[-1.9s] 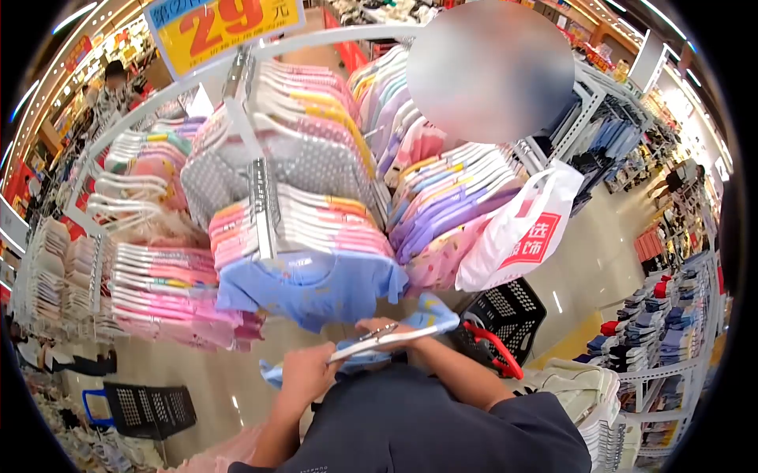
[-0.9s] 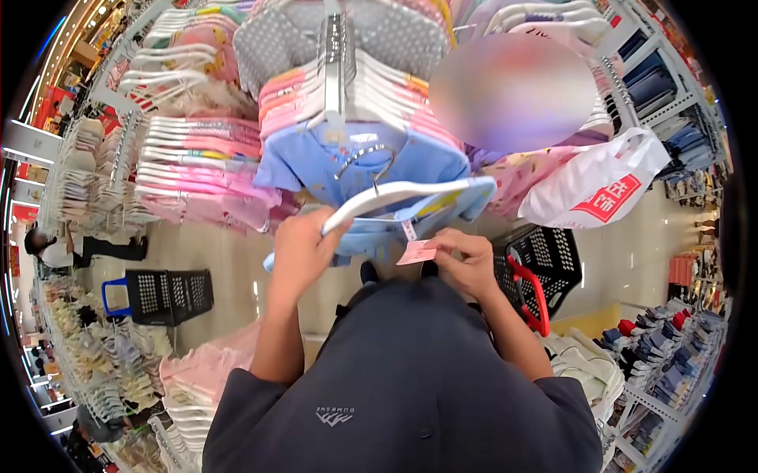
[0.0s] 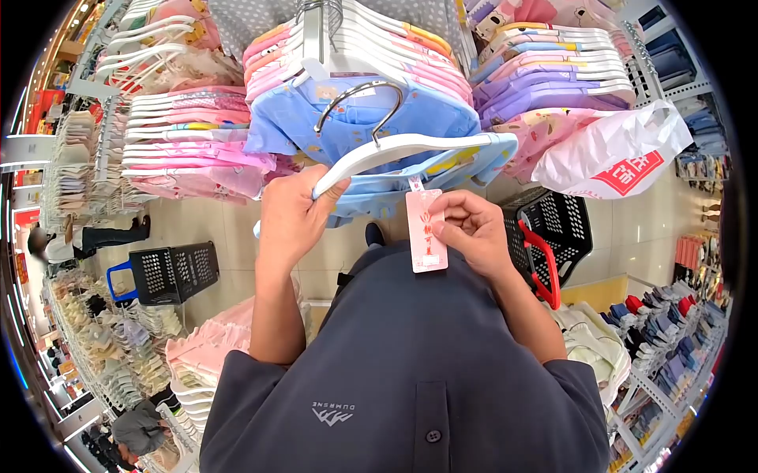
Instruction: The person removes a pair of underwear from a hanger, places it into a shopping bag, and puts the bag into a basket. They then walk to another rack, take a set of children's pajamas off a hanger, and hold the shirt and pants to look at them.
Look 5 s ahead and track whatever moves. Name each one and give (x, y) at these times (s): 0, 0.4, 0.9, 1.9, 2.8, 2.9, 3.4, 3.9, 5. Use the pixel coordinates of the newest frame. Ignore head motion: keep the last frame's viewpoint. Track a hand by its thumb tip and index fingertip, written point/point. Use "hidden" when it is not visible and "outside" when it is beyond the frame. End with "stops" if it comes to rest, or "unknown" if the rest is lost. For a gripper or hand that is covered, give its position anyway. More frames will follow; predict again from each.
light blue printed pajama shirt: (391, 192) (397, 193) (395, 198) (342, 216) (284, 232) (279, 238) (294, 278) (388, 311) (351, 230)
white plastic hanger: (388, 148) (396, 153) (401, 162) (334, 181) (293, 220) (291, 224) (375, 341) (542, 397) (627, 245)
left hand: (347, 177)/(334, 188) (354, 180)/(335, 194) (356, 187)/(332, 205) (295, 206)/(284, 220) (263, 234)/(261, 234) (262, 236)/(259, 236) (258, 213)/(267, 205) (329, 239)/(334, 251) (297, 226)/(320, 208)
right hand: (438, 226)/(433, 209) (455, 204)/(438, 203) (425, 221)/(409, 216) (383, 220)/(350, 231) (293, 270)/(285, 252) (308, 279)/(295, 250) (364, 326)/(394, 317) (494, 432)/(511, 386) (610, 272)/(611, 249)

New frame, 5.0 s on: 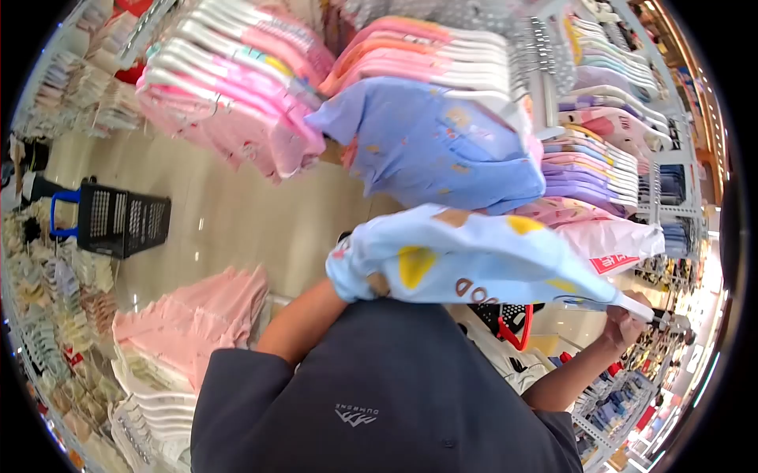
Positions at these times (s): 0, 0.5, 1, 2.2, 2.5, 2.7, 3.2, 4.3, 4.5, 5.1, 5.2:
light blue printed pajama shirt: (462, 258) (469, 278) (507, 280) (496, 270) (521, 242) (532, 239) (585, 243) (480, 286) (447, 281) (470, 269) (475, 271)
light blue printed pajama pants: hidden hidden hidden hidden hidden hidden (469, 199) (511, 216) (496, 205) (433, 218) (422, 218)
white plastic hanger: (634, 307) (599, 303) (591, 279) hidden hidden (401, 213) (393, 164) (492, 203) (476, 201) (404, 205) (400, 211)
left hand: (413, 239)/(431, 226) (412, 240)/(414, 221) (466, 291)/(472, 252) (491, 280)/(494, 247) (446, 259)/(448, 237) (396, 231)/(388, 224) (374, 200)/(362, 207) (479, 265)/(471, 237) (463, 268)/(458, 238) (391, 270)/(386, 239) (385, 270)/(380, 241)
right hand: (626, 320)/(621, 309) (589, 311)/(589, 304) (577, 288)/(578, 278) (541, 282)/(543, 257) (592, 234)/(587, 219) (595, 245)/(591, 232) (615, 254)/(618, 234) (485, 323)/(470, 282) (456, 273)/(441, 269) (509, 270)/(520, 267) (517, 280)/(529, 275)

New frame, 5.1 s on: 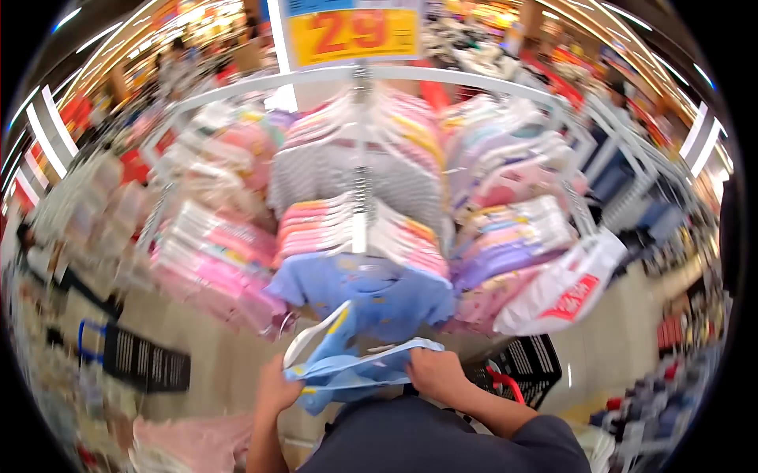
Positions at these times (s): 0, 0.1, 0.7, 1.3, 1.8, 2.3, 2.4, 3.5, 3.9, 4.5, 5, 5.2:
light blue printed pajama shirt: (367, 370) (371, 371) (373, 374) (370, 374) (356, 373) (319, 396) (317, 400) (302, 408) (325, 379) (385, 371) (349, 414) (352, 432)
light blue printed pajama pants: (335, 341) (328, 343) (329, 339) (333, 344) (385, 332) (383, 340) (386, 341) (398, 315) (384, 312) stops
white plastic hanger: (308, 336) (311, 341) (317, 339) (316, 342) (345, 337) (396, 343) (374, 340) (363, 272) stops
left hand: (303, 377)/(298, 358) (303, 379)/(298, 361) (305, 375)/(296, 364) (306, 378)/(297, 371) (333, 369)/(326, 369) (383, 369)/(381, 374) (367, 365)/(366, 372) (341, 372)/(352, 377) (355, 376)/(365, 364) (355, 342)/(382, 333) (442, 378)/(452, 374) (430, 391)/(442, 385)
right hand: (409, 364)/(421, 358) (413, 369)/(425, 362) (421, 384)/(433, 379) (418, 381)/(417, 366) (358, 392)/(363, 390) (338, 441)/(317, 427) (404, 377)/(401, 360) (379, 276)/(387, 278) (345, 378)/(341, 354) (422, 374)/(413, 368) (388, 391)/(376, 368) (404, 307)/(403, 284)

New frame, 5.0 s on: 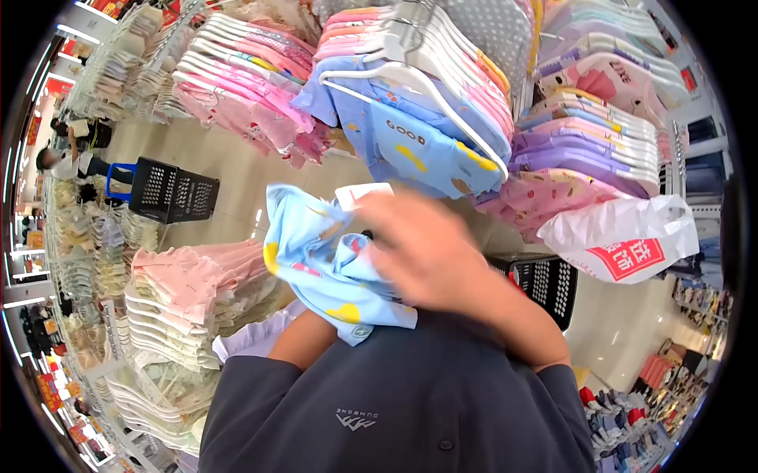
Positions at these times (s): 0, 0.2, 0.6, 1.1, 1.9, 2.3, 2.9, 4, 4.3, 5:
light blue printed pajama shirt: (332, 266) (317, 292) (248, 263) (211, 257) (173, 251) (155, 247) (153, 247) (120, 192) (118, 177) (156, 194)
light blue printed pajama pants: (426, 156) (426, 156) (420, 194) (365, 217) (254, 225) (245, 217) (237, 166) (252, 153) (249, 177) (295, 187)
white plastic hanger: (409, 85) (409, 85) (381, 101) (319, 136) (413, 109) (408, 91) (410, 104) stops
left hand: (459, 263)/(474, 264) (435, 274)/(455, 272) (313, 188)/(317, 169) (261, 195)/(273, 193) (156, 225)/(166, 216) (155, 198)/(171, 171) (164, 164)/(171, 149) (146, 164)/(162, 156) (165, 151)/(174, 126) (238, 191)/(231, 179)
right hand: (373, 250)/(366, 208) (442, 140)/(451, 108) (395, 139)/(406, 137) (318, 151)/(332, 149) (405, 110)/(413, 115) (403, 115)/(420, 97) (168, 276)/(173, 271) (189, 143)/(193, 131) (171, 181)/(180, 148) (263, 161)/(284, 137)

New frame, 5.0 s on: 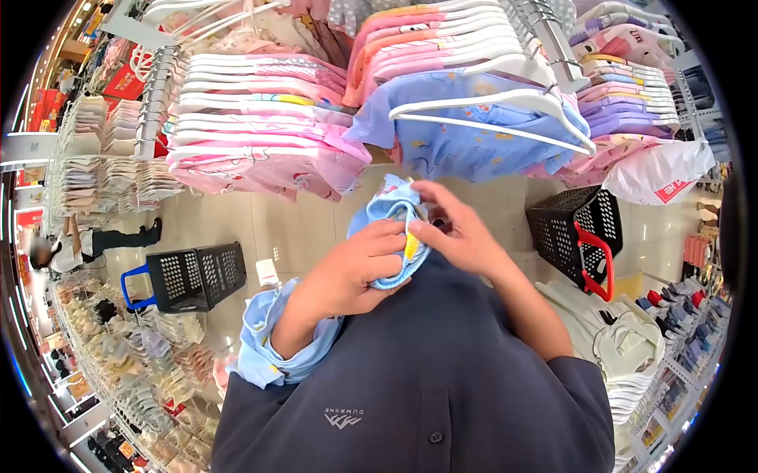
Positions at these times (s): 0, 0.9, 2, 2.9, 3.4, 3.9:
light blue printed pajama shirt: (282, 337) (274, 297) (271, 293) (263, 318) (250, 277) (254, 312)
light blue printed pajama pants: (393, 231) (440, 205) (416, 231) (415, 251) (420, 208) (426, 257)
left hand: (408, 279)/(395, 270) (391, 229)/(396, 211) (377, 226)/(382, 214) (362, 276)/(361, 262) (326, 213)/(338, 195) (365, 293)/(379, 277)
right hand: (415, 229)/(416, 189) (500, 198)/(498, 181) (464, 236)/(471, 240) (478, 283)/(469, 272) (527, 218)/(512, 203) (494, 306)/(488, 296)

